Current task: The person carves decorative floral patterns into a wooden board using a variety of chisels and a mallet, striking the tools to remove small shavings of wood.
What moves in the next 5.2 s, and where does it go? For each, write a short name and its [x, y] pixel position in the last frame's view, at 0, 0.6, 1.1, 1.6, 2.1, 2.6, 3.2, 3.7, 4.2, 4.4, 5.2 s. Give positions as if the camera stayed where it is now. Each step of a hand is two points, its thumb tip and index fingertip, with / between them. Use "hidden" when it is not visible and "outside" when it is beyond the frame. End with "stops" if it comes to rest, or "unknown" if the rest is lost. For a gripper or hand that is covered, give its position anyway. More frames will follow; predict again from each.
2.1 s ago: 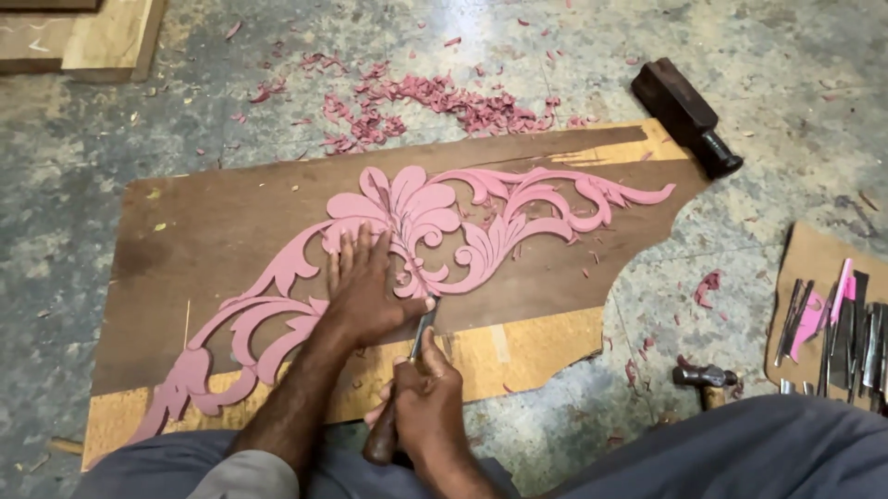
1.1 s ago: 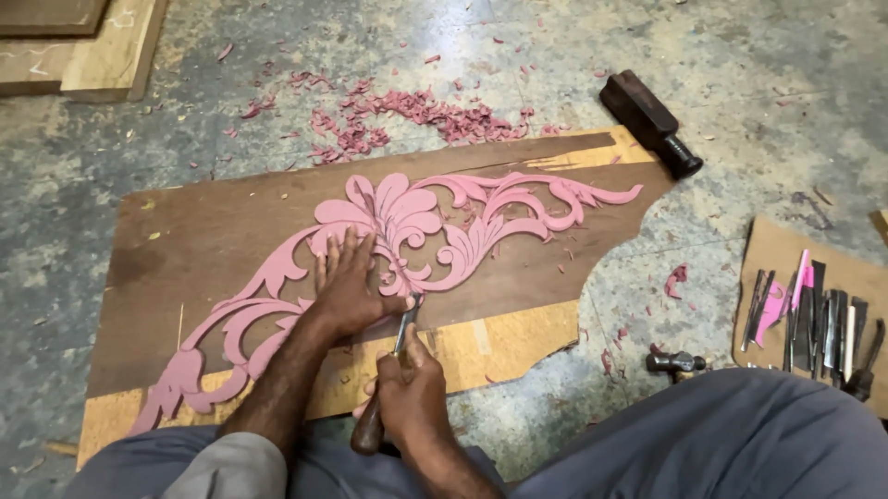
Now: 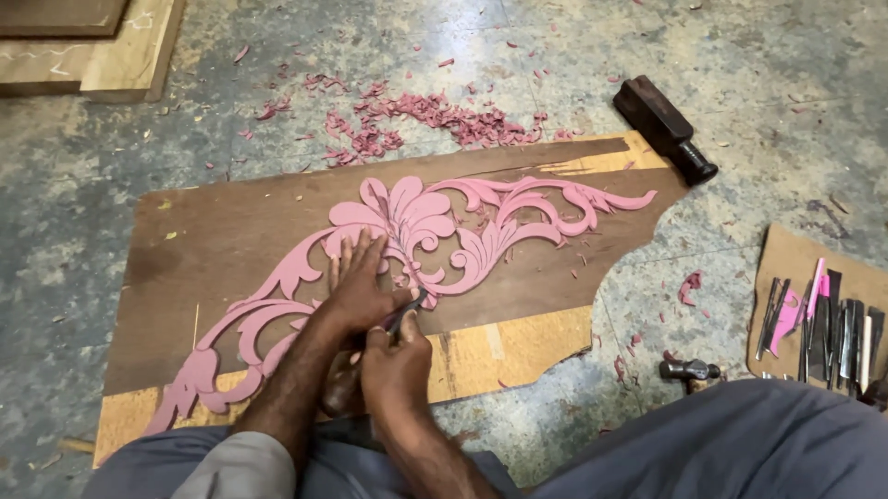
wood-handled chisel with steel blade: [377, 347] [384, 324] [376, 337] [442, 379] [416, 384] [407, 379] [404, 364] [400, 365] [409, 368] [396, 359] [395, 352]
left hand: [414, 300]/[383, 232] [411, 297]/[389, 236] [407, 290]/[389, 237] [418, 265]/[389, 225] [425, 322]/[419, 324] [424, 320]/[418, 323] [423, 305]/[417, 314] [424, 304]/[420, 312] [420, 312]/[420, 317] [415, 306]/[415, 308] [413, 302]/[413, 304]
right hand: [375, 329]/[379, 314] [369, 319]/[401, 301] [380, 310]/[388, 297] [435, 362]/[456, 329] [406, 373]/[423, 338] [402, 370]/[426, 341] [399, 354]/[418, 319] [399, 345]/[414, 316] [402, 353]/[421, 325] [390, 341]/[402, 317] [390, 337]/[401, 309]

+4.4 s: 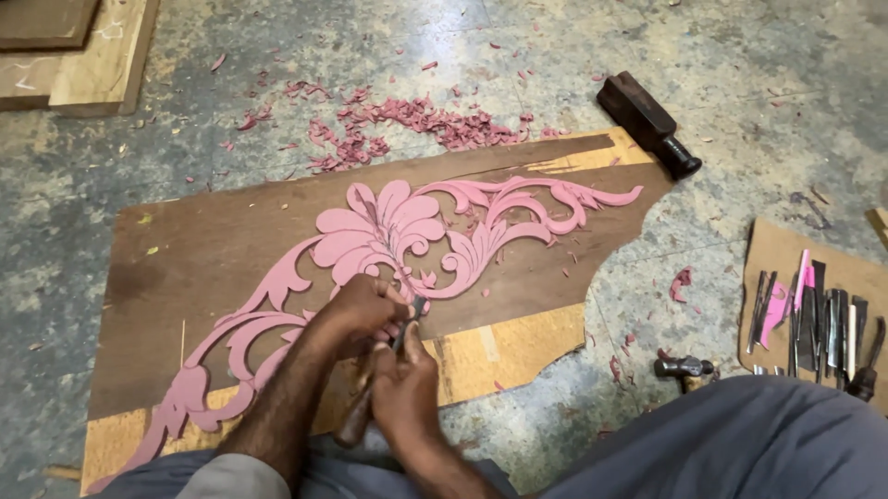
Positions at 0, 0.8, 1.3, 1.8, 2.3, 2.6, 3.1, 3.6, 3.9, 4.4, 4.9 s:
wood-handled chisel with steel blade: [387, 367] [386, 360] [390, 367] [394, 375] [399, 377] [399, 381] [402, 371] [401, 371] [403, 374] [396, 363] [395, 373]
right hand: [381, 349]/[392, 323] [380, 345]/[391, 316] [385, 356]/[404, 325] [389, 367]/[407, 331] [392, 365]/[409, 332] [395, 370]/[409, 332] [396, 361]/[411, 324] [394, 362]/[409, 327] [396, 362]/[407, 329] [392, 355]/[406, 320] [391, 364]/[406, 331]

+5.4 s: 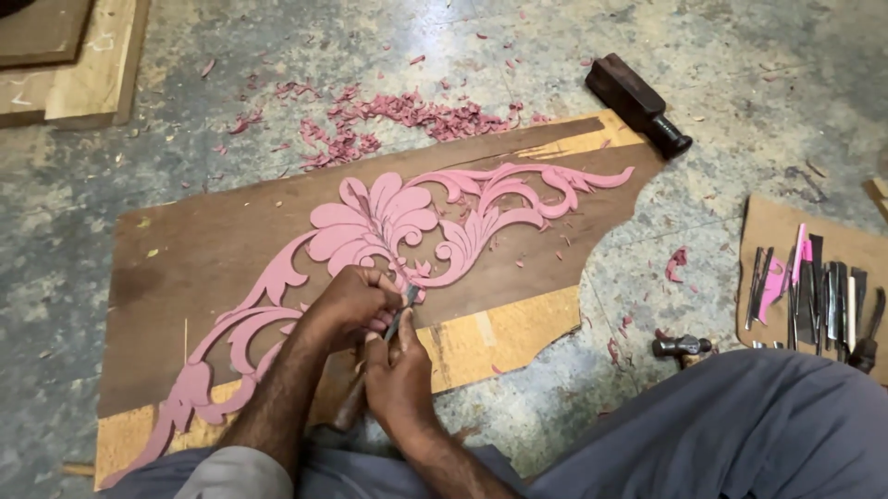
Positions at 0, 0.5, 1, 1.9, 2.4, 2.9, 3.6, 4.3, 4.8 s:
wood-handled chisel with steel blade: [382, 353] [391, 356] [592, 279] [804, 371] hidden hidden hidden hidden hidden
wood-handled chisel with dark flared blade: hidden hidden hidden hidden hidden hidden hidden [537, 251] [404, 350]
left hand: [397, 301]/[397, 302] [405, 297]/[407, 302] [406, 269]/[389, 263] unknown
right hand: [374, 340]/[400, 310] [394, 326]/[393, 316] [588, 243]/[573, 230] [793, 374]/[805, 359] [746, 379]/[749, 371] [747, 379]/[753, 365] [769, 367]/[780, 350] [528, 249]/[521, 246] [399, 344]/[420, 303]

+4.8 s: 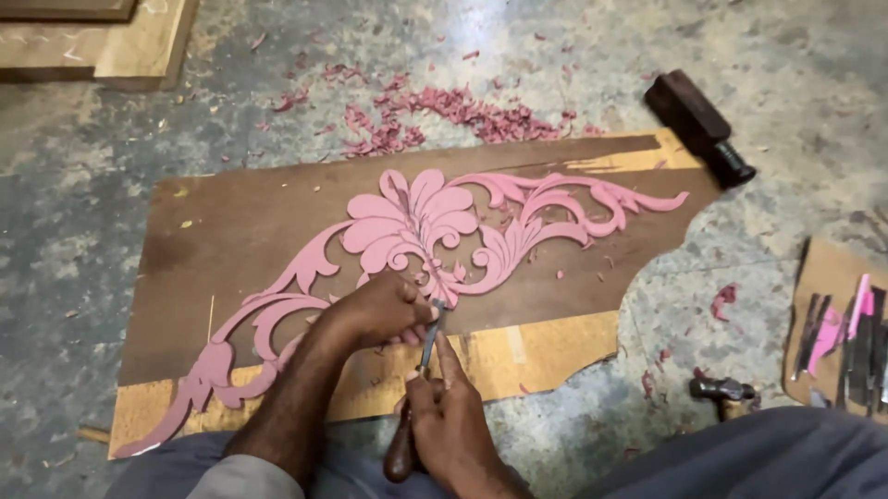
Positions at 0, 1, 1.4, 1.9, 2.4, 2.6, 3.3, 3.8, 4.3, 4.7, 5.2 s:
wood-handled chisel with dark flared blade: [419, 385] [392, 349] [402, 357] [398, 351] [387, 341] [386, 336] [392, 347] [369, 317] [409, 368] [415, 371] [411, 358]
left hand: [428, 313]/[425, 327] [430, 296]/[429, 299] [431, 299]/[433, 298] [428, 298]/[429, 296] [425, 292]/[425, 294] [421, 293]/[425, 292] [418, 299]/[421, 301] [405, 291]/[417, 303] [432, 312]/[439, 309] [432, 312]/[438, 308] [430, 300]/[434, 299]
right hand: [415, 381]/[441, 333] [386, 337]/[414, 310] [400, 344]/[421, 319] [393, 335]/[398, 316] [386, 324]/[397, 308] [387, 320]/[394, 307] [390, 328]/[391, 317] [374, 302]/[393, 290] [407, 363]/[443, 324] [414, 365]/[439, 324] [409, 352]/[431, 314]

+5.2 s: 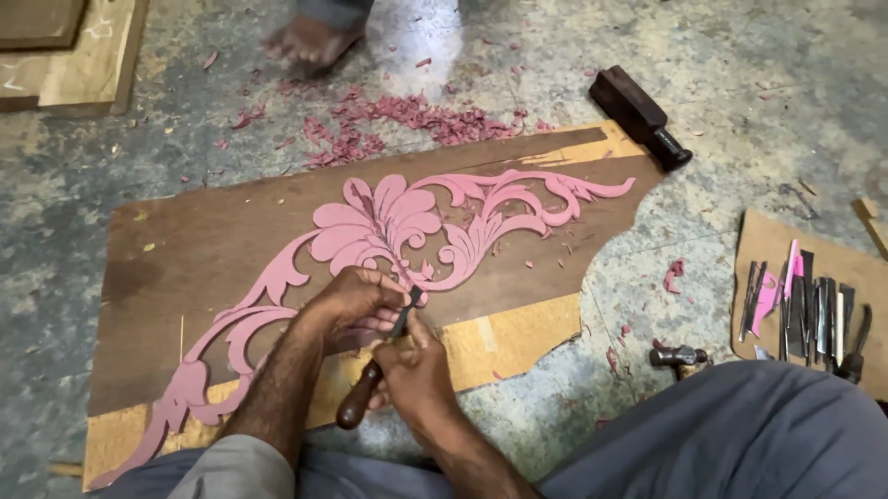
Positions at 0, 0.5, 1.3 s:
wood-handled chisel with dark flared blade: [383, 355] [391, 354] [583, 298]
left hand: [401, 299]/[406, 297] [407, 297]/[410, 296] [391, 256]/[388, 255]
right hand: [380, 348]/[402, 311] [391, 341]/[397, 312] [581, 282]/[574, 259]

